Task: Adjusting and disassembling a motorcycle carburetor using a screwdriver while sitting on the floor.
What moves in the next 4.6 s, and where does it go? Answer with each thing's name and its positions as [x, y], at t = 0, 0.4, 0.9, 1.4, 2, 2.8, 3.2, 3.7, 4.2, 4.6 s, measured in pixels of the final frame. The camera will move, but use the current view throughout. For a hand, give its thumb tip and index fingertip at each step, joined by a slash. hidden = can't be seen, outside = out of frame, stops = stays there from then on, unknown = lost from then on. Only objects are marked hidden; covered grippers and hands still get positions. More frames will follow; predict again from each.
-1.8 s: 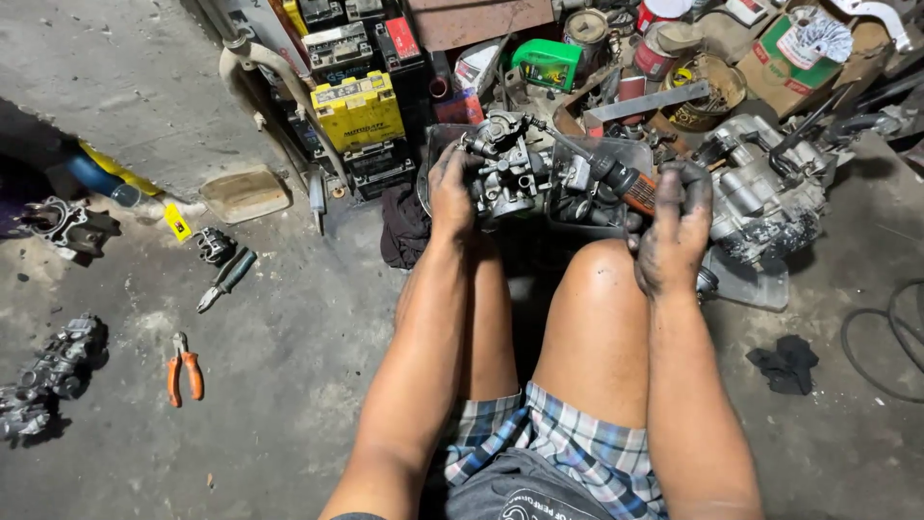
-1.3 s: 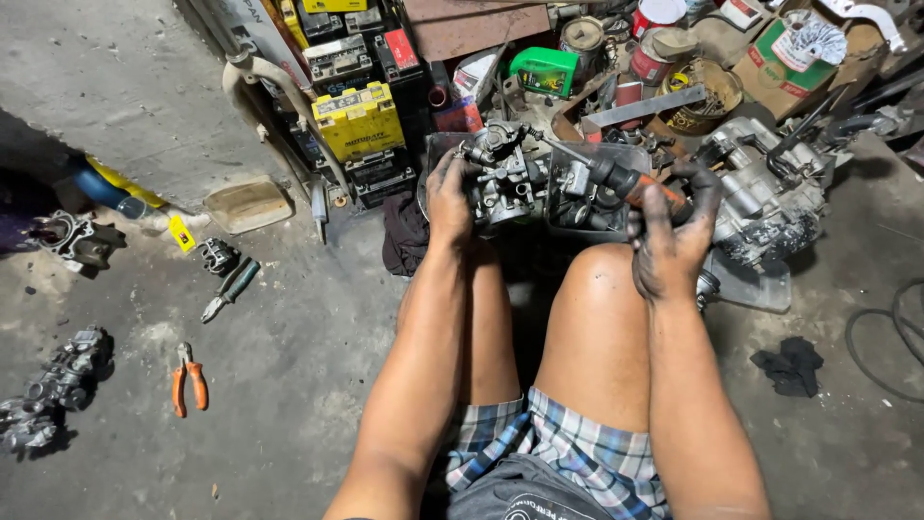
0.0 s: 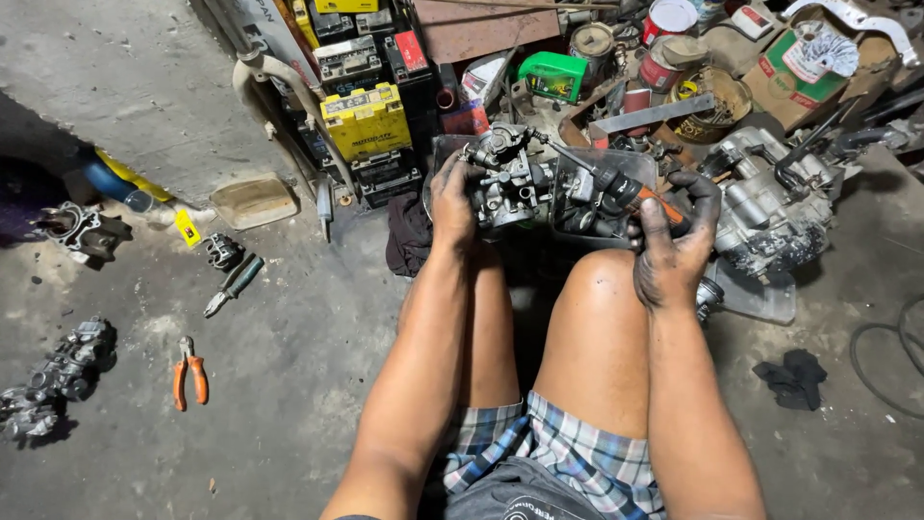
right hand: [656, 195]/[683, 180] [652, 202]/[675, 182] [644, 199]/[680, 180] [640, 210]/[673, 179] [673, 192]/[664, 179] [660, 195]/[659, 179] [687, 188]/[667, 175] [641, 212]/[673, 179] [644, 207]/[672, 178] [679, 190]/[669, 180]

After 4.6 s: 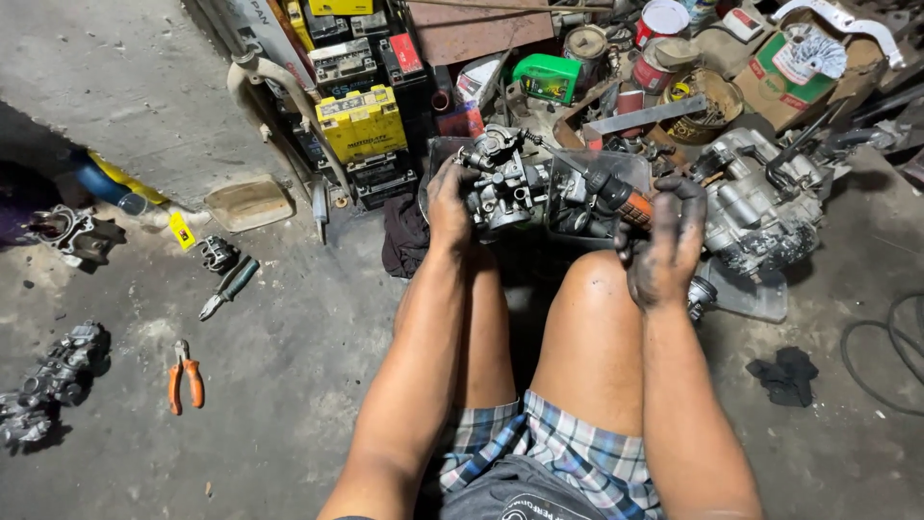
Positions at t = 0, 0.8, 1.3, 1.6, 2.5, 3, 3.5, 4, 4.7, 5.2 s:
silver motorcycle carburetor: [504, 182] [511, 182] [506, 192] [506, 203] [504, 181] [493, 176] [485, 159] [480, 165] stops
orange and black screwdriver: [608, 189] [630, 188] [643, 190] [644, 199] [637, 180] [625, 173] [621, 156] [572, 169] [571, 161] [562, 177]
left hand: [469, 175]/[481, 168] [467, 178]/[474, 165] [469, 182]/[479, 163] [469, 192]/[477, 168] [464, 172]/[468, 149] [455, 176]/[469, 141] [446, 156]/[461, 132] [448, 157]/[453, 153] [446, 161]/[457, 163] [444, 168]/[457, 171]
right hand: [674, 190]/[664, 180] [684, 189]/[690, 181] [714, 184]/[701, 182] [718, 195]/[703, 190] [684, 182]/[699, 167] [666, 194]/[692, 157] [676, 155]/[661, 148] [611, 169]/[603, 163] [605, 161]/[611, 156] [607, 166]/[588, 173]

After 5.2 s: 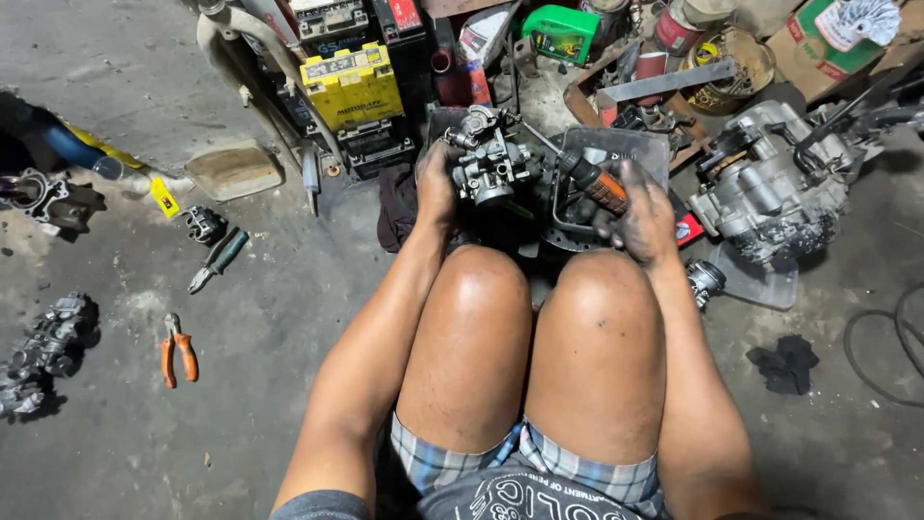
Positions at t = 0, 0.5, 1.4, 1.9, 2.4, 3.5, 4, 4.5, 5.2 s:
orange and black screwdriver: [582, 170] [589, 170] [591, 165] [592, 170] [594, 166] [590, 170] [592, 175] [612, 124] [565, 107]
right hand: [632, 161]/[610, 167] [628, 168]/[626, 156] [604, 179]/[628, 155] [660, 157]/[622, 163] [639, 157]/[626, 161] [616, 169]/[613, 172] [595, 206]/[608, 170] [579, 149]/[594, 157] [535, 146]/[545, 139]

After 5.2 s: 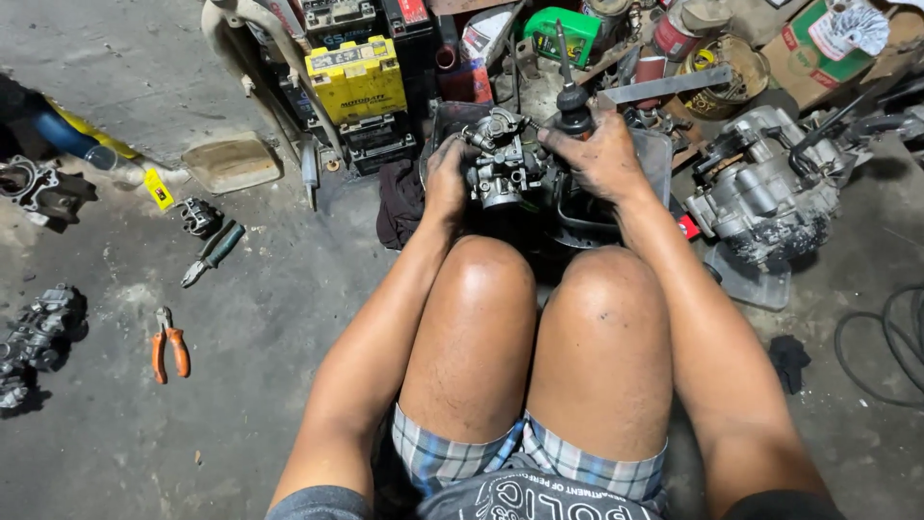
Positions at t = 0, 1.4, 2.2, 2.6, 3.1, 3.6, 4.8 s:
orange and black screwdriver: [573, 101] [580, 92] [592, 98] [600, 101] [602, 101] [601, 105] [596, 106]
right hand: [541, 140]/[551, 134] [560, 118]/[563, 111] [551, 138]/[573, 112] [554, 140]/[579, 104] [555, 139]/[579, 106] [556, 138]/[578, 107] [553, 140]/[572, 109]

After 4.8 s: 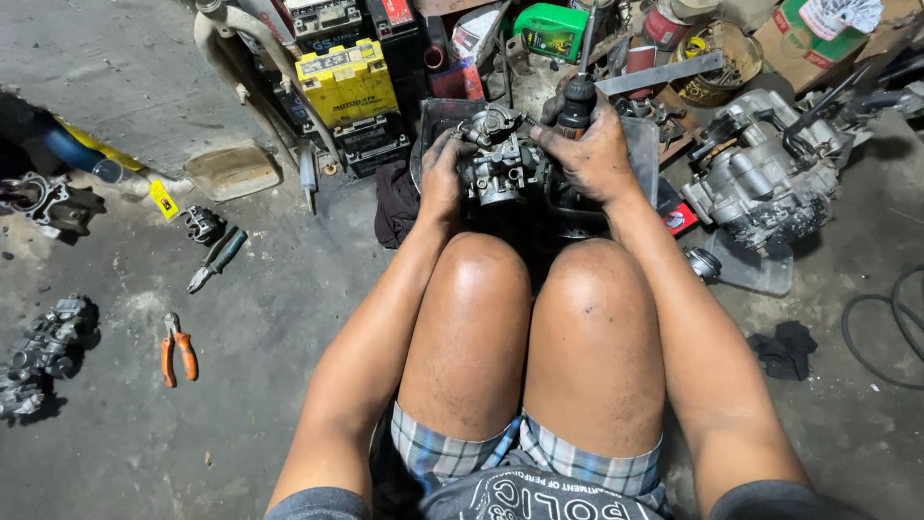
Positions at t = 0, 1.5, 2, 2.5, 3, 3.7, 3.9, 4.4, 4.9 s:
silver motorcycle carburetor: [500, 157] [496, 157] [490, 156] [492, 155] [492, 156] [491, 142] [498, 144] [504, 140] [514, 135]
orange and black screwdriver: [577, 97] [569, 95] [619, 92] [642, 107] [667, 97] [577, 121] [564, 124] [554, 129] [588, 113]
left hand: [461, 148]/[474, 141] [456, 145]/[469, 136] [451, 148]/[469, 156] [455, 148]/[469, 157] [456, 149]/[470, 154] [456, 131]/[470, 128] [473, 134]/[476, 126] [508, 140]/[471, 113] [474, 145]/[474, 108]
right hand: [537, 134]/[555, 101] [540, 121]/[554, 114] [579, 110]/[611, 80] [624, 139]/[641, 111] [645, 122]/[664, 102] [549, 153]/[563, 121] [535, 159]/[551, 123] [534, 161]/[543, 128] [555, 136]/[569, 116]

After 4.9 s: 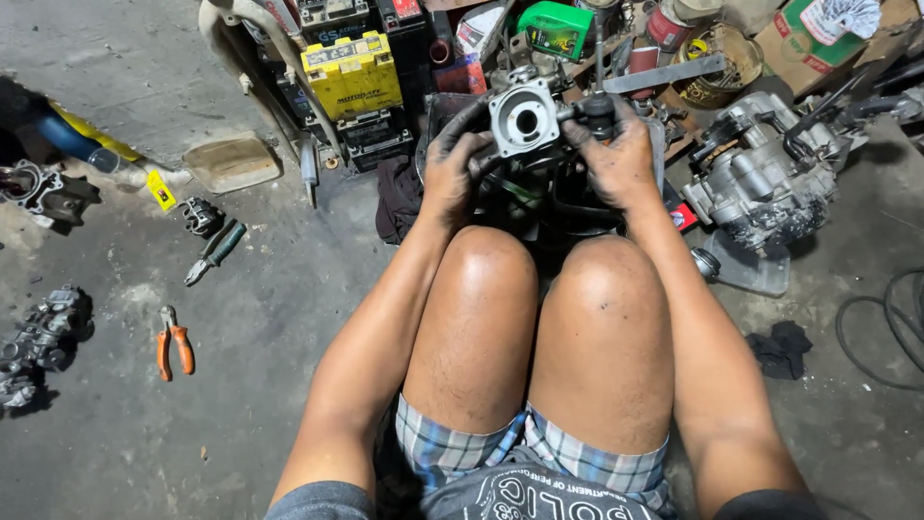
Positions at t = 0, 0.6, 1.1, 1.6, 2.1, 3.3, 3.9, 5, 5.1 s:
silver motorcycle carburetor: [523, 130] [536, 122] [492, 121] [471, 112] [460, 111] [428, 124] [453, 139] [463, 141] [467, 141]
orange and black screwdriver: [599, 108] [605, 111] [622, 107] [624, 154] hidden [645, 153] stops
black carburetor part with thin lead: hidden hidden hidden hidden [605, 128] [558, 119] [553, 118] [535, 121] [521, 122]
left hand: [482, 138]/[482, 102] [539, 156]/[497, 86] [488, 141]/[449, 99] [449, 122]/[432, 95] [410, 110]/[432, 98] [362, 118]/[397, 95] [398, 117]/[427, 102] [414, 111]/[450, 120] [418, 114]/[454, 112]
right hand: [563, 131]/[578, 112] [584, 135]/[589, 119] [608, 125]/[621, 108] [618, 166]/[640, 143] [590, 134]/[615, 123] [544, 117]/[562, 116] [549, 121]/[560, 107] [532, 118]/[541, 112] [525, 121]/[528, 110]

